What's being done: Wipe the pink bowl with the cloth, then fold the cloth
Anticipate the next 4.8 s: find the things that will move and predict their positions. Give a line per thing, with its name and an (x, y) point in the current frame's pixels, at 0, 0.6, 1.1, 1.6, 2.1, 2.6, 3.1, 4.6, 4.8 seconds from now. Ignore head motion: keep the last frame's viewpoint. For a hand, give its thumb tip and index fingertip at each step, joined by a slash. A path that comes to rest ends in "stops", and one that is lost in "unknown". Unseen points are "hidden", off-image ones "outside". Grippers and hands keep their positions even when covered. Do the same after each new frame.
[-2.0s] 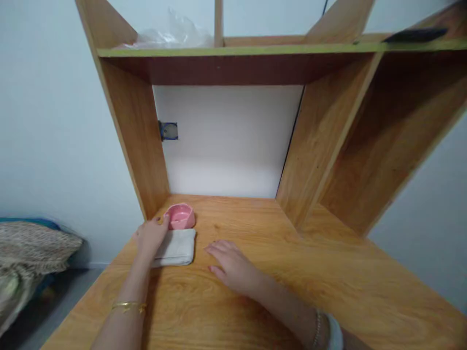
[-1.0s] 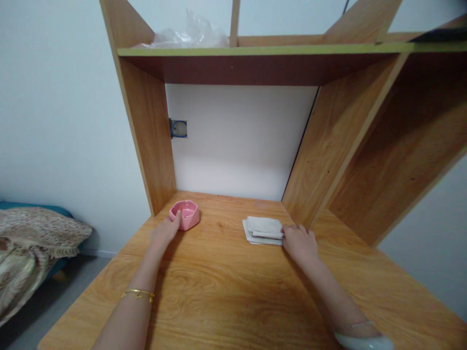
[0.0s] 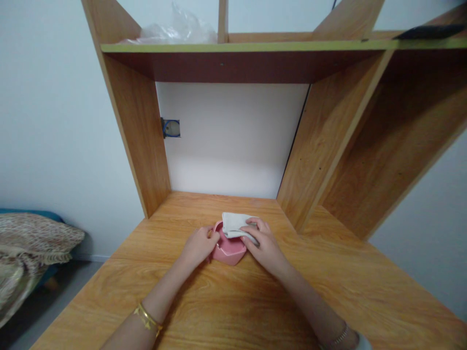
pink hexagonal bowl: (229, 246) (239, 243) (237, 232) (236, 240) (235, 240) (238, 228) (237, 242) (238, 241) (237, 237)
light grey cloth: (239, 226) (254, 243) (254, 242) (253, 247) (251, 253) (250, 252) (255, 252) stops
left hand: (218, 234)/(221, 236) (233, 242)/(231, 224) (247, 258)/(226, 214) (239, 259)/(229, 218) (236, 247)/(223, 212) (239, 247)/(223, 212) (237, 253)/(234, 221) (240, 255)/(231, 224) (237, 248)/(228, 219)
right hand: (244, 236)/(239, 232) (251, 239)/(244, 233) (252, 232)/(249, 221) (250, 237)/(259, 212) (248, 240)/(253, 213) (245, 237)/(258, 213) stops

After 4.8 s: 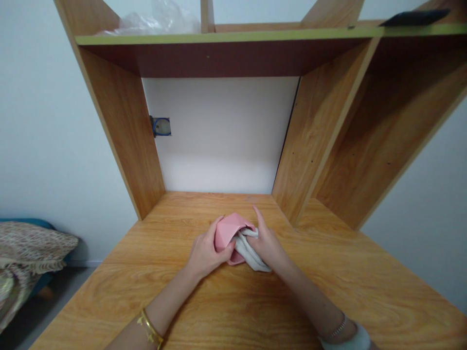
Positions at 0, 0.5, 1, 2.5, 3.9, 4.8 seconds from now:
pink hexagonal bowl: (233, 234) (235, 222) (235, 238) (234, 234) (236, 225) (233, 238)
left hand: (233, 245)/(223, 217) (238, 242)/(224, 220) (236, 251)/(226, 221) (234, 246)/(226, 223) (242, 251)/(226, 217) (233, 250)/(226, 217)
right hand: (247, 234)/(252, 207) (244, 230)/(255, 206) (248, 235)/(253, 208) (248, 228)/(258, 203) (252, 228)/(262, 207) (246, 232)/(255, 204)

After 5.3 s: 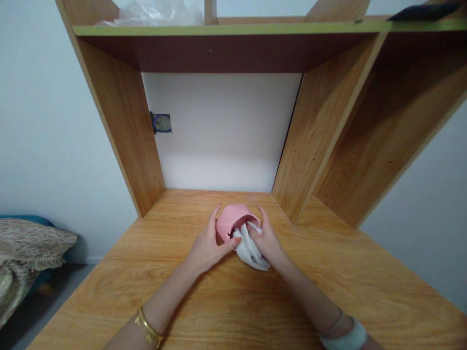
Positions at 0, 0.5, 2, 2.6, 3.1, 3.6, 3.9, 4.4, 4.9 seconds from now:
pink hexagonal bowl: (236, 223) (232, 232) (206, 212) (237, 221) (276, 216) stops
light grey cloth: (250, 248) (251, 250) (231, 275) (231, 275) (231, 275) (231, 275) (230, 273) (232, 271) (224, 240)
left hand: (237, 238)/(219, 207) (234, 240)/(225, 214) (202, 211)/(200, 219) (234, 233)/(223, 213) (223, 224)/(228, 229) (216, 228)/(219, 229) (217, 233)/(211, 240) (217, 241)/(214, 244) (194, 233)/(193, 235)
right hand: (248, 225)/(256, 205) (247, 226)/(258, 202) (238, 230)/(237, 227) (253, 224)/(247, 212) (290, 215)/(286, 206) (290, 211)/(291, 207) (251, 222)/(246, 222) (239, 256)/(232, 255) (252, 228)/(253, 228)

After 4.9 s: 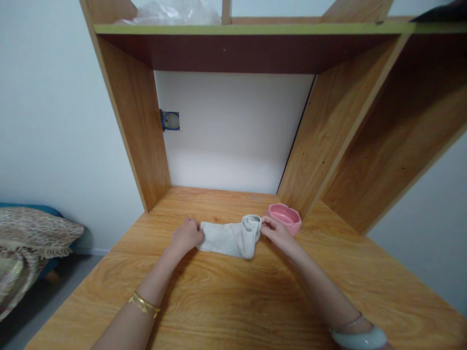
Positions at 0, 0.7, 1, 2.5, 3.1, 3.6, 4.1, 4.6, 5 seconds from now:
light grey cloth: (230, 238) (235, 244) (232, 244) (228, 238) (230, 238) (232, 235) (239, 231) (243, 218) (229, 249)
left hand: (199, 230)/(198, 233) (197, 224)/(195, 219) (188, 220)/(184, 221) (186, 237)/(188, 237) (191, 224)/(190, 225) (193, 218)/(190, 221) (193, 206)/(191, 209) (178, 188)/(176, 189) (189, 207)/(186, 213)
right hand: (258, 229)/(258, 229) (267, 224)/(262, 223) (271, 228)/(277, 237) (271, 243)/(265, 241) (278, 263)/(268, 250) (274, 226)/(272, 227) (285, 207)/(282, 206) (307, 193)/(306, 195) (272, 215)/(270, 219)

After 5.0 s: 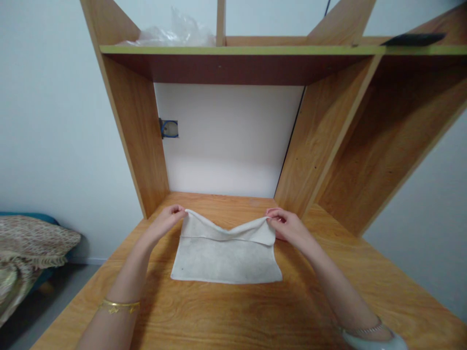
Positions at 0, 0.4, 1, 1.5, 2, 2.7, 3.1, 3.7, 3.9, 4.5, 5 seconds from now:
light grey cloth: (227, 253) (226, 253) (227, 259) (228, 261) (227, 259) (229, 262) (228, 262) (227, 263) (226, 264) (238, 265) (267, 267)
left hand: (188, 213)/(185, 218) (184, 223)/(183, 226) (177, 252)/(180, 251) (180, 253)/(183, 262) (186, 249)/(190, 259) (186, 252)/(190, 261) (176, 273)/(188, 257) (174, 270)/(177, 270) (168, 276)/(175, 270) (187, 270)/(188, 268) (247, 310)/(250, 282)
right hand: (268, 218)/(267, 222) (269, 230)/(267, 232) (282, 265)/(272, 261) (282, 259)/(272, 263) (270, 259)/(291, 270) (276, 270)/(272, 265) (280, 278)/(276, 279) (281, 286)/(280, 293) (282, 283)/(277, 281) (287, 274)/(290, 285) (317, 262)/(322, 268)

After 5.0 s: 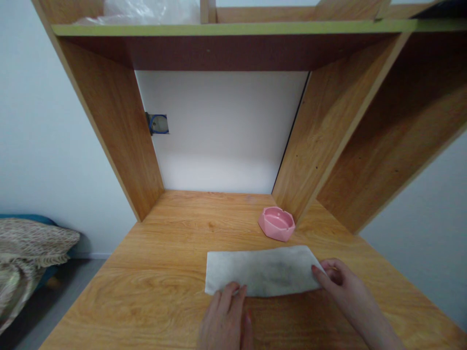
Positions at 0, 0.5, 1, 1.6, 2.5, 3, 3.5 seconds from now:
light grey cloth: (263, 271) (238, 270) (235, 271) (234, 271) (290, 257) stops
left hand: (242, 318)/(245, 287) (268, 344)/(271, 301) (202, 318)/(216, 314) (214, 289)/(214, 269) (210, 289)/(214, 273) (215, 282)/(214, 258) (217, 287)/(216, 261)
right hand: (313, 267)/(318, 272) (255, 262)/(257, 264) (212, 286)/(209, 273) (262, 280)/(257, 268) (320, 265)/(318, 258) (244, 287)/(238, 266) (234, 295)/(230, 269)

